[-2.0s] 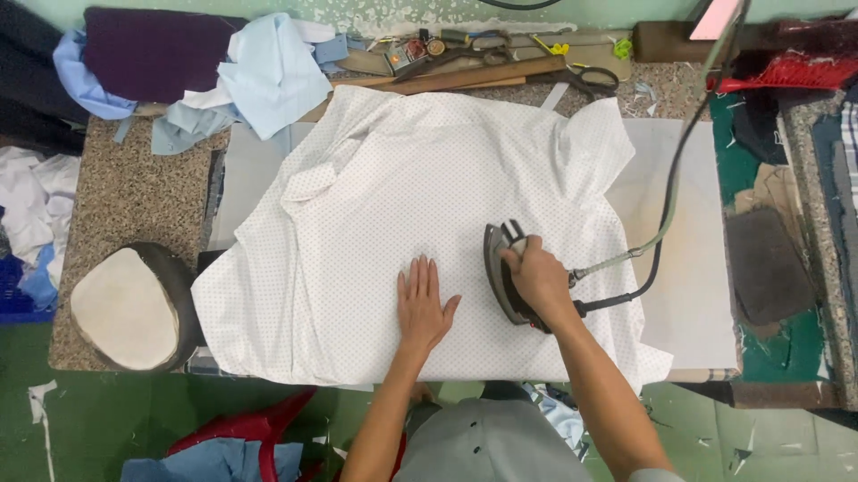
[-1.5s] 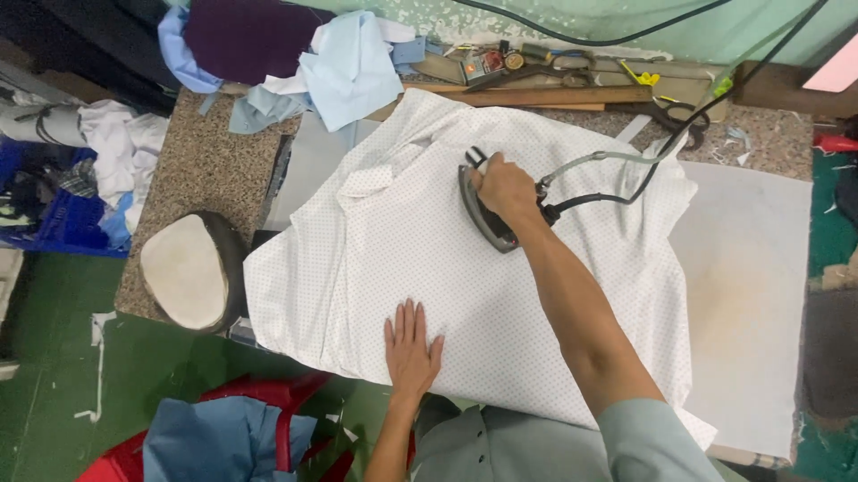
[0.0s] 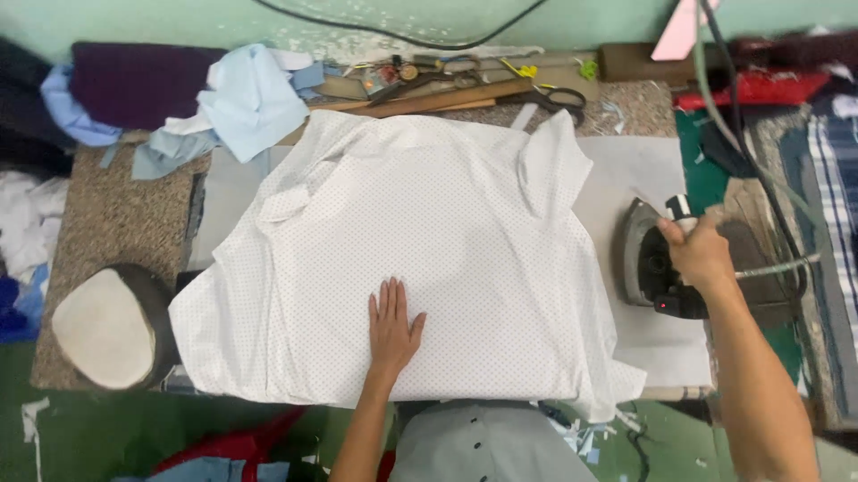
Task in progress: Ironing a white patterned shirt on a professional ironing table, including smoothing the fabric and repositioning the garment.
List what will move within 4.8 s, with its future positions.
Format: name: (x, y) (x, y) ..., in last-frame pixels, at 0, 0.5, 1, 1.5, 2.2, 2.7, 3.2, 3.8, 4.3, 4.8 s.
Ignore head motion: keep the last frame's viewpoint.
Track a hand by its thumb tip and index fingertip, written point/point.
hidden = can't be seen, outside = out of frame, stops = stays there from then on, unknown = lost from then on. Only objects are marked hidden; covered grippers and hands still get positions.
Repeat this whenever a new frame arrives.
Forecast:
white patterned shirt: (409, 261) (409, 261) (380, 267) (407, 299) (410, 303) (452, 361) (457, 398) (465, 457) (392, 449) (446, 292)
steam iron: (666, 261) (662, 245) (656, 246) (656, 246) (656, 246) (656, 246) (656, 246) (656, 246) (656, 246) (648, 238)
white-topped oval pressing ham: (113, 328) (113, 328) (113, 328) (113, 328) (100, 330) (82, 306) (397, 282) (431, 313) (431, 313) hidden
left hand: (423, 315)/(398, 283) (317, 338)/(289, 324) (266, 346)/(254, 333) (217, 350)/(217, 343) (93, 367)/(128, 385) (73, 351)/(85, 340) (374, 327)/(371, 311) (429, 456)/(423, 418) (322, 452)/(316, 441) (339, 285)/(325, 269)
right hand: (660, 220)/(689, 236) (664, 228)/(664, 227) (346, 165)/(345, 171) (406, 276)/(403, 278) (426, 243)/(429, 238) (576, 436)/(554, 421) unknown

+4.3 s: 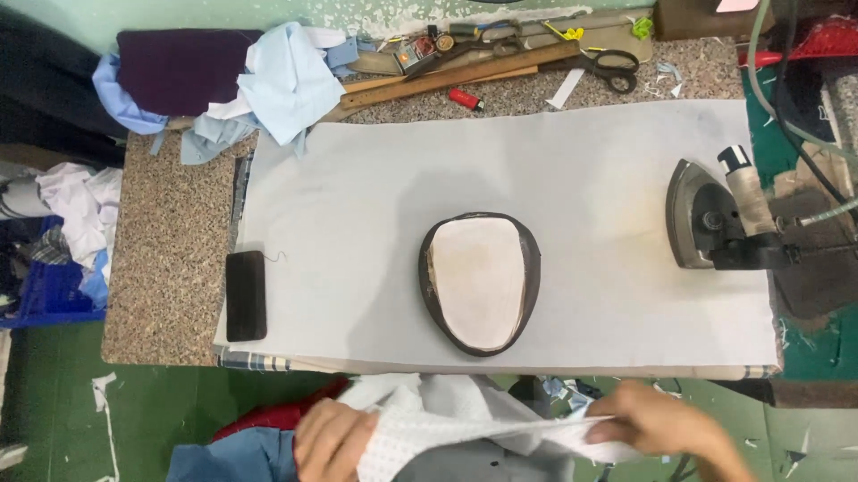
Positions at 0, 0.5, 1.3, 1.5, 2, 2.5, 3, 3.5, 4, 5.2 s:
white patterned shirt: (449, 418) (498, 267) (472, 272) (467, 272) (464, 270) (480, 280) stops
steam iron: (720, 217) (712, 206) (718, 190) (718, 190) (718, 190) (718, 190) (718, 190) (718, 190) (719, 192) (461, 253)
left hand: (387, 417)/(380, 407) (393, 257)/(380, 240) (300, 286)/(299, 284) (278, 326)/(254, 312) (438, 357)/(427, 357) (498, 397)/(486, 397) (460, 279)/(455, 252) (475, 284)/(464, 247) (599, 364)/(599, 325) (478, 321)/(434, 304)
right hand: (580, 436)/(588, 434) (722, 199)/(751, 178) (556, 270)/(564, 251) (546, 286)/(551, 267) (519, 242)/(535, 245) (589, 233)/(603, 244) (491, 240)/(490, 230) (534, 277)/(541, 250) (768, 211)/(759, 188) (428, 222)/(453, 219)

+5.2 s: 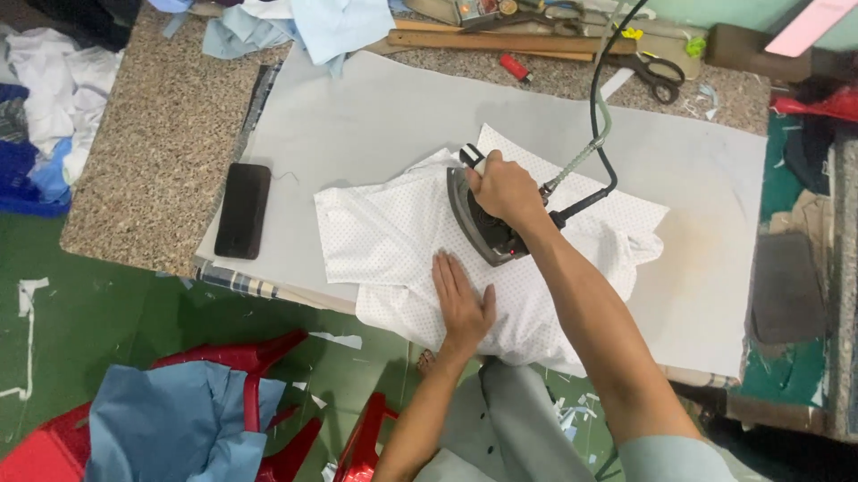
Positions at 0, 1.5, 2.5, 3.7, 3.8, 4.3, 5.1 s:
white patterned shirt: (489, 261) (489, 261) (489, 261) (493, 253) (493, 252) (491, 253) (521, 244)
steam iron: (493, 212) (509, 222) (668, 289) (715, 280) stops
left hand: (491, 283)/(452, 257) (472, 240)/(429, 211) (459, 240)/(429, 215) (419, 202)/(407, 179) (409, 203)/(395, 183) (387, 178)/(380, 180) (469, 286)/(467, 247)
right hand: (470, 172)/(492, 176) (483, 208)/(509, 199) (673, 262)/(695, 267) (619, 259)/(620, 251) (582, 236)/(583, 232) (564, 196)/(573, 205) (512, 245)/(530, 216)

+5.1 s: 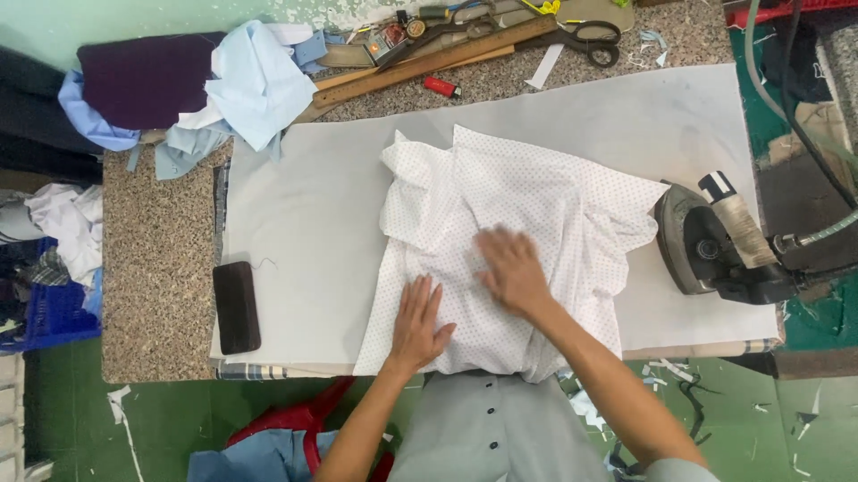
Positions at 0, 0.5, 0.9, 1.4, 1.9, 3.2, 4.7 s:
steam iron: (715, 244) (715, 244) (715, 244) (715, 244) (710, 242) (436, 270) (503, 279)
flat black rectangular block: (237, 308) (237, 308) (237, 308) (237, 308) (237, 308) (237, 308) (372, 406)
left hand: (453, 321)/(439, 284) (467, 245)/(462, 215) (462, 310)/(449, 269) (487, 274)/(466, 234) (569, 291)/(546, 251) (408, 326)/(366, 320) (368, 425)/(373, 394)
right hand: (481, 270)/(490, 236) (491, 261)/(513, 231) (489, 308)/(508, 269) (649, 268)/(692, 243) (707, 222)/(720, 212) (408, 283)/(427, 257) (475, 285)/(499, 265)

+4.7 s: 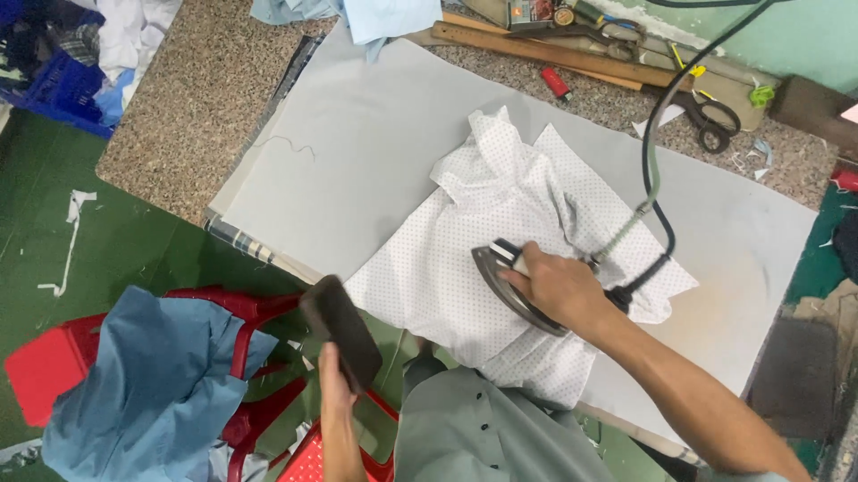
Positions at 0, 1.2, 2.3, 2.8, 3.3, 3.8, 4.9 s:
steam iron: (530, 285) (549, 265) (653, 370) (717, 359) (713, 353) (715, 347) (715, 347)
flat black rectangular block: (342, 332) (440, 282) (475, 277) (506, 256) (342, 193) (336, 179) (336, 179)
left hand: (331, 346)/(345, 322) (451, 309)/(447, 273) (468, 306)/(473, 267) (505, 283)/(509, 247) (357, 215)/(342, 182) (426, 205)/(449, 190) (427, 270)/(434, 244)
right hand: (503, 277)/(531, 273) (531, 234)/(565, 228) (657, 343)/(688, 355) (729, 355)/(763, 360) (685, 385)/(756, 366) (541, 346)/(557, 340) (484, 308)/(497, 284)

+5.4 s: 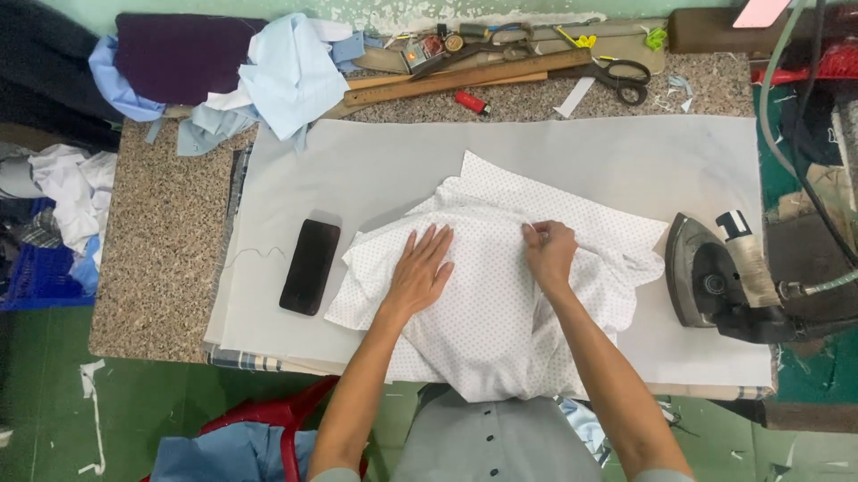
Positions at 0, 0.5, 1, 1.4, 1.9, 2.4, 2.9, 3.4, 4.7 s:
steam iron: (717, 276) (717, 276) (719, 281) (701, 292) (484, 294) (484, 289) (464, 292) (583, 315) (725, 282)
flat black rectangular block: (310, 266) (310, 266) (310, 266) (310, 266) (310, 266) (310, 266) (283, 292) (399, 296) (595, 148)
left hand: (455, 266)/(455, 235) (482, 294)/(469, 254) (591, 405)/(596, 362) (446, 298)/(441, 282) (449, 320)/(426, 239) (415, 296)/(382, 234) (305, 304)/(280, 290) (407, 327)/(395, 297) (550, 184)/(565, 162)
right hand: (525, 230)/(535, 229) (601, 276)/(612, 255) (730, 269)/(748, 263) (697, 275)/(726, 255) (460, 273)/(485, 269) (448, 275)/(476, 268) (424, 293)/(446, 281) (562, 300)/(590, 293) (707, 327)/(763, 297)

